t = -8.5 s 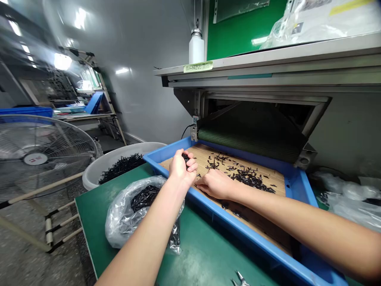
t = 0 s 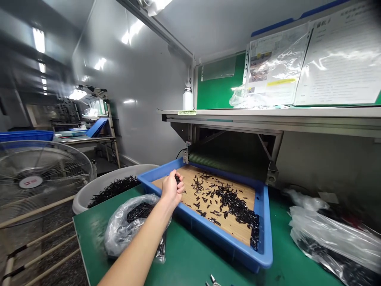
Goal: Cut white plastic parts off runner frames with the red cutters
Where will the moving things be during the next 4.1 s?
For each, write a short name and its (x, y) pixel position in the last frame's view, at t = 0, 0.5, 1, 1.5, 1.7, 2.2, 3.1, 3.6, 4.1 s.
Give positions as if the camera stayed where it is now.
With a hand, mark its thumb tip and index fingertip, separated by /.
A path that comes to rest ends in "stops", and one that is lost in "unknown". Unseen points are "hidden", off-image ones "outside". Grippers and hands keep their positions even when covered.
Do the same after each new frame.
handful of small black plastic parts: (177, 180) (181, 179) (185, 182) stops
left hand: (177, 171)/(177, 175) (180, 170)/(180, 175) (187, 174)/(186, 178) stops

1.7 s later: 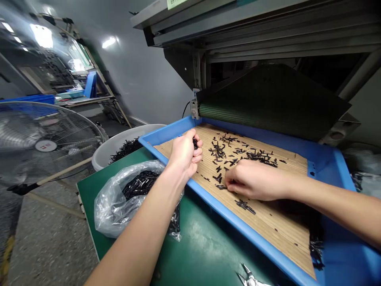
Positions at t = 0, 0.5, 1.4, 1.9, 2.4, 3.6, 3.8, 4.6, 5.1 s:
right hand: (232, 186)/(234, 192) (234, 149)/(239, 155) (228, 156)/(233, 163) (237, 151)/(233, 154) (237, 159)/(235, 160) (234, 147)/(241, 150) unknown

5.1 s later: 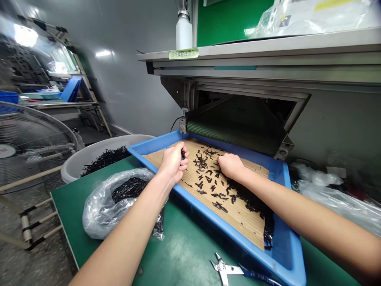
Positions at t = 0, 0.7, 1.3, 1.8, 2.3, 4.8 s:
right hand: (217, 167)/(221, 165) (221, 162)/(224, 163) (235, 155)/(235, 155) (236, 157)/(239, 156) (224, 150)/(228, 158) unknown

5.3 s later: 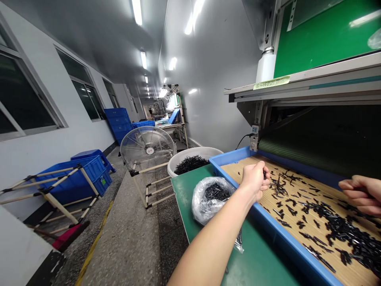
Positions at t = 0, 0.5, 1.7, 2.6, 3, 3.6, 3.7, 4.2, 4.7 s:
handful of small black plastic parts: (264, 175) (268, 169) (264, 170) (267, 167) stops
right hand: (346, 188)/(358, 192) (348, 203)/(357, 206) (378, 163)/outside (379, 162)/outside (372, 220)/(375, 217) (341, 196)/(368, 211) (344, 186)/(369, 202) (341, 197)/(359, 209) (341, 199)/(356, 211)

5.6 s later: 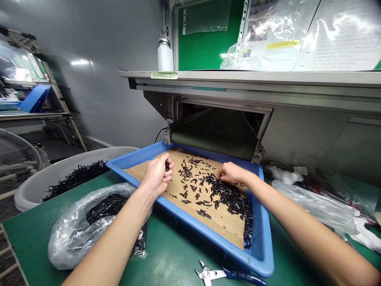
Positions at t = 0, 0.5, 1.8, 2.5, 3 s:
handful of small black plastic parts: (167, 166) (167, 166) (233, 198) outside outside
left hand: (170, 155)/(169, 161) (171, 155)/(169, 162) (234, 175)/(229, 192) (362, 285)/outside outside
right hand: (219, 181)/(222, 180) (217, 162)/(225, 169) (334, 219)/(345, 229) outside/(354, 284) outside/(355, 258)

